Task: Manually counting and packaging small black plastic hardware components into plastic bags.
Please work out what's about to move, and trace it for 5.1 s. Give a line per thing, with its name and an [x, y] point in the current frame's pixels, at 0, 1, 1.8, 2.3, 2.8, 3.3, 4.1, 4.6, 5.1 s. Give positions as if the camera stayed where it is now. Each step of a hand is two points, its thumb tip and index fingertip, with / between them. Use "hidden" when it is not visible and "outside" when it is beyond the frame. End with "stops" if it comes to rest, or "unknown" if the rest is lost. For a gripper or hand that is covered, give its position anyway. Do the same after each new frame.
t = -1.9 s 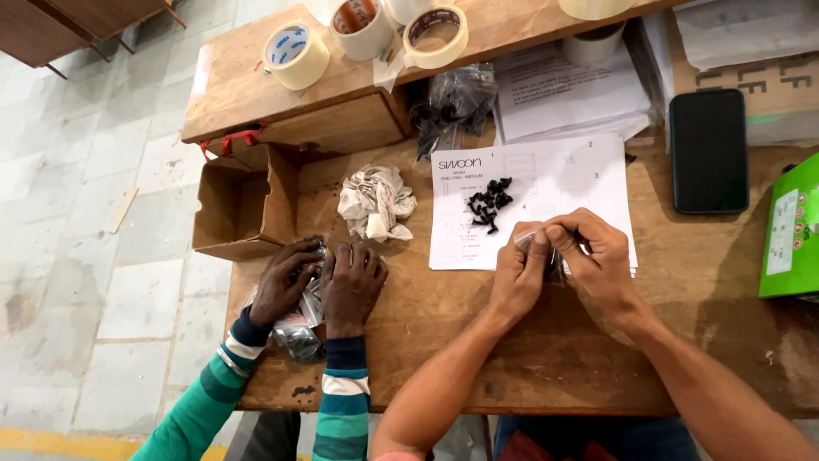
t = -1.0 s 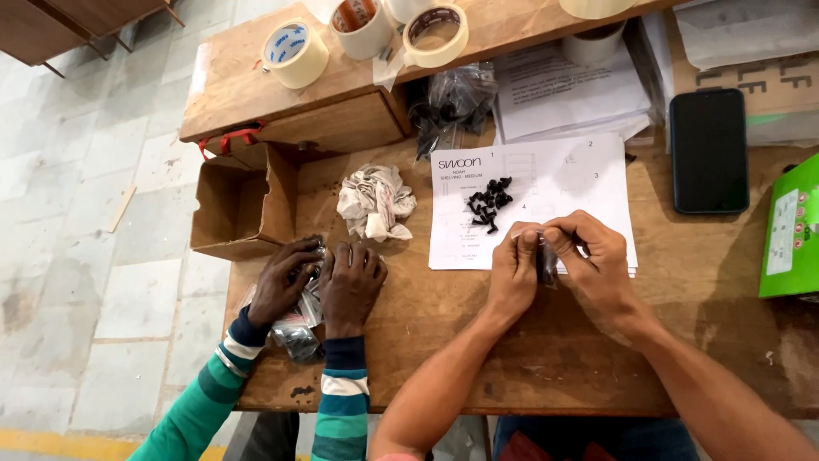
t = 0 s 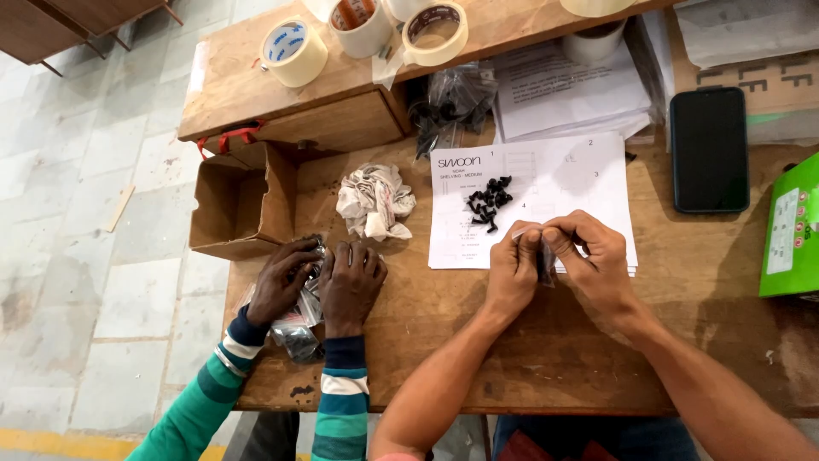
left hand: [537, 232]/[550, 238] [538, 230]/[550, 238] [538, 229]/[549, 238] [538, 231]/[549, 238] [537, 230]/[548, 237] [514, 226]/[536, 236] [522, 226]/[536, 234] stops
right hand: [544, 238]/[540, 235] [543, 235]/[540, 231] [543, 236]/[539, 232] [543, 235]/[538, 232] [543, 234]/[539, 230] [528, 241]/[515, 227] [529, 243]/[518, 231] stops

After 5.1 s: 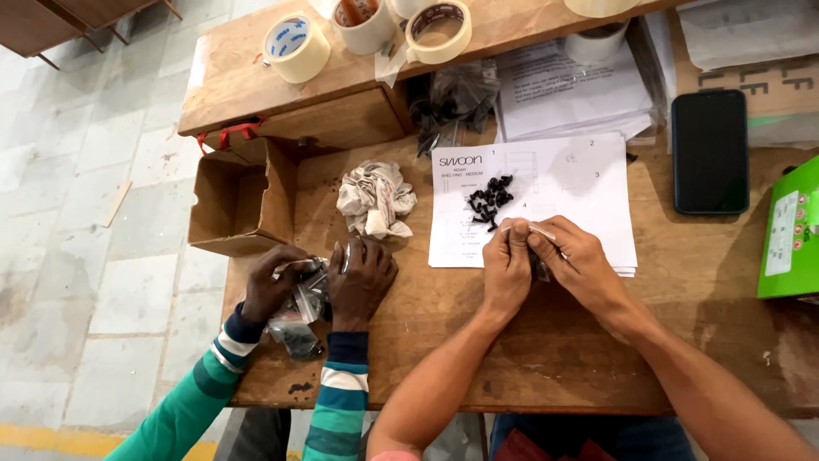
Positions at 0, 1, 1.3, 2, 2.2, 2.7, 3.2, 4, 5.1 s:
small clear zip bag of black parts: [539, 256] [540, 257] [540, 257] [540, 257] [540, 257] [539, 252] [559, 226] [496, 230] [324, 290]
left hand: [521, 224]/[536, 236] [521, 223]/[536, 234] [519, 223]/[537, 237] [518, 222]/[537, 236] [519, 223]/[537, 237] [520, 226]/[535, 229] [325, 252]/[342, 248] [366, 256]/[352, 251] [388, 274]/[363, 256]
right hand: [530, 241]/[518, 233] [530, 240]/[519, 231] [530, 240]/[518, 231] [531, 240]/[519, 229] [529, 240]/[519, 229] [537, 232]/[527, 221] [566, 214]/[557, 215] [498, 231]/[496, 235] [296, 301]/[296, 287]

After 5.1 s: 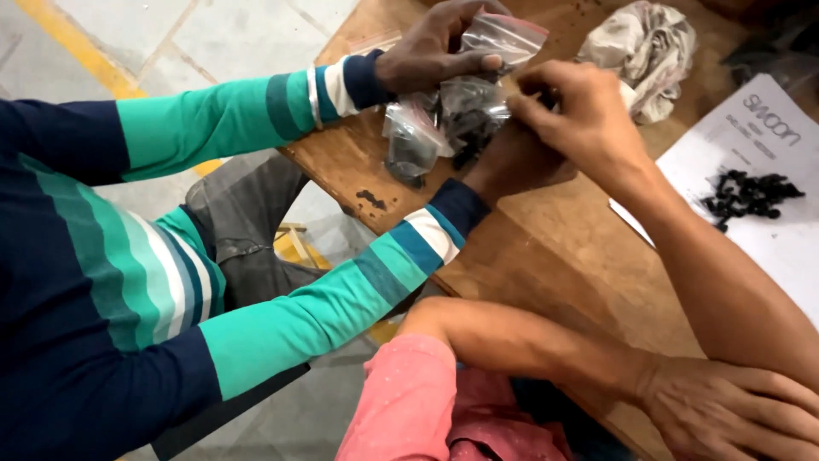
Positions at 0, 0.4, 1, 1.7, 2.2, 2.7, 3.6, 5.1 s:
bunch of small black plastic parts: [749, 196] [749, 196] [749, 196] [749, 196] [749, 196] [749, 196] [794, 204] [667, 266]
left hand: [573, 156]/[573, 113] [616, 112]/[654, 111] outside [765, 460]/[818, 460] [750, 410]/[778, 384] [753, 268]/[803, 185] [801, 191]/[784, 177] [670, 224]/[724, 222]
right hand: [517, 104]/[526, 85] outside outside outside outside outside [780, 224]/[790, 192] [782, 253]/[780, 233]

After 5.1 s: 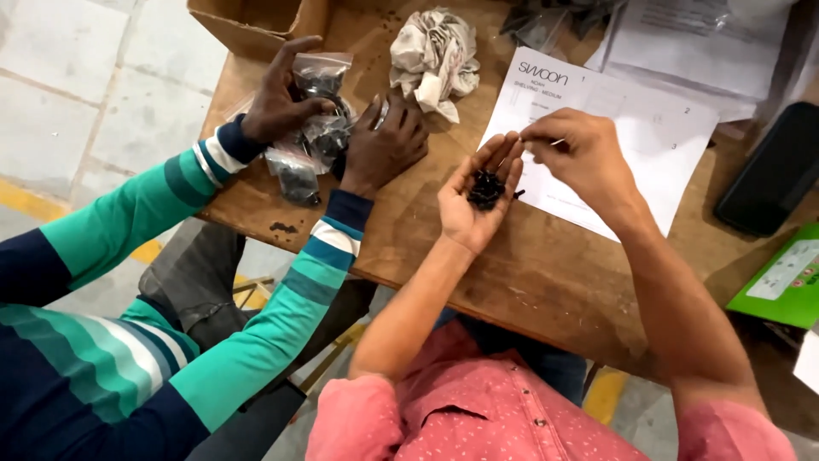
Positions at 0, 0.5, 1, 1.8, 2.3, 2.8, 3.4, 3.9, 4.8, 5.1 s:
bunch of small black plastic parts: [485, 188] [469, 187] [479, 187] [639, 191] outside outside outside outside outside outside
green and white cardboard box: [787, 284] [787, 284] [787, 284] [787, 284] [787, 284] [787, 284] outside outside outside outside
single small black plastic part: [518, 195] [518, 195] [535, 204] hidden hidden hidden hidden hidden hidden hidden
left hand: [467, 155]/[496, 138] [448, 161]/[471, 144] [456, 161]/[482, 144] [638, 153]/[667, 165] outside [743, 205]/[764, 217] [661, 238]/[672, 239] [664, 241]/[674, 240] [673, 248]/[680, 247] [670, 247]/[677, 246]
right hand: [534, 145]/[526, 131] [542, 143]/[536, 131] [542, 224]/[525, 206] [658, 154]/[619, 138] outside outside outside outside outside outside

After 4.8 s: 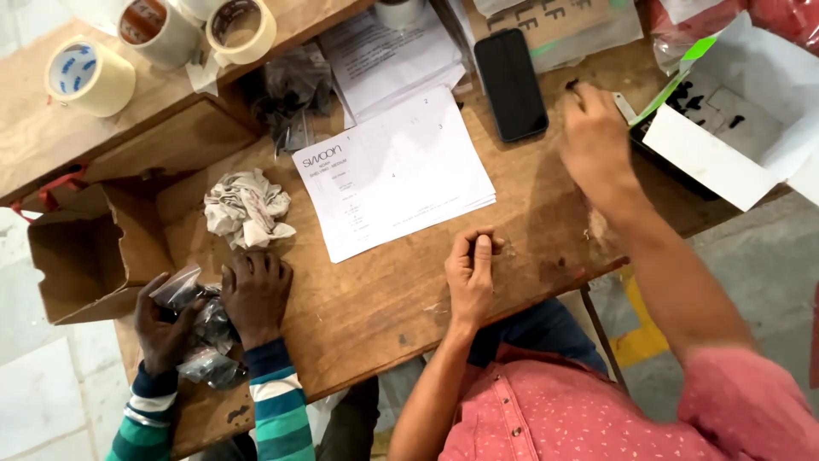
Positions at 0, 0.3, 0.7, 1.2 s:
single small black plastic part: [571, 85] [568, 57] hidden hidden
right hand: [571, 129]/[570, 102] [563, 91]/[555, 73] [573, 100]/[567, 88] [666, 78]/[660, 59]

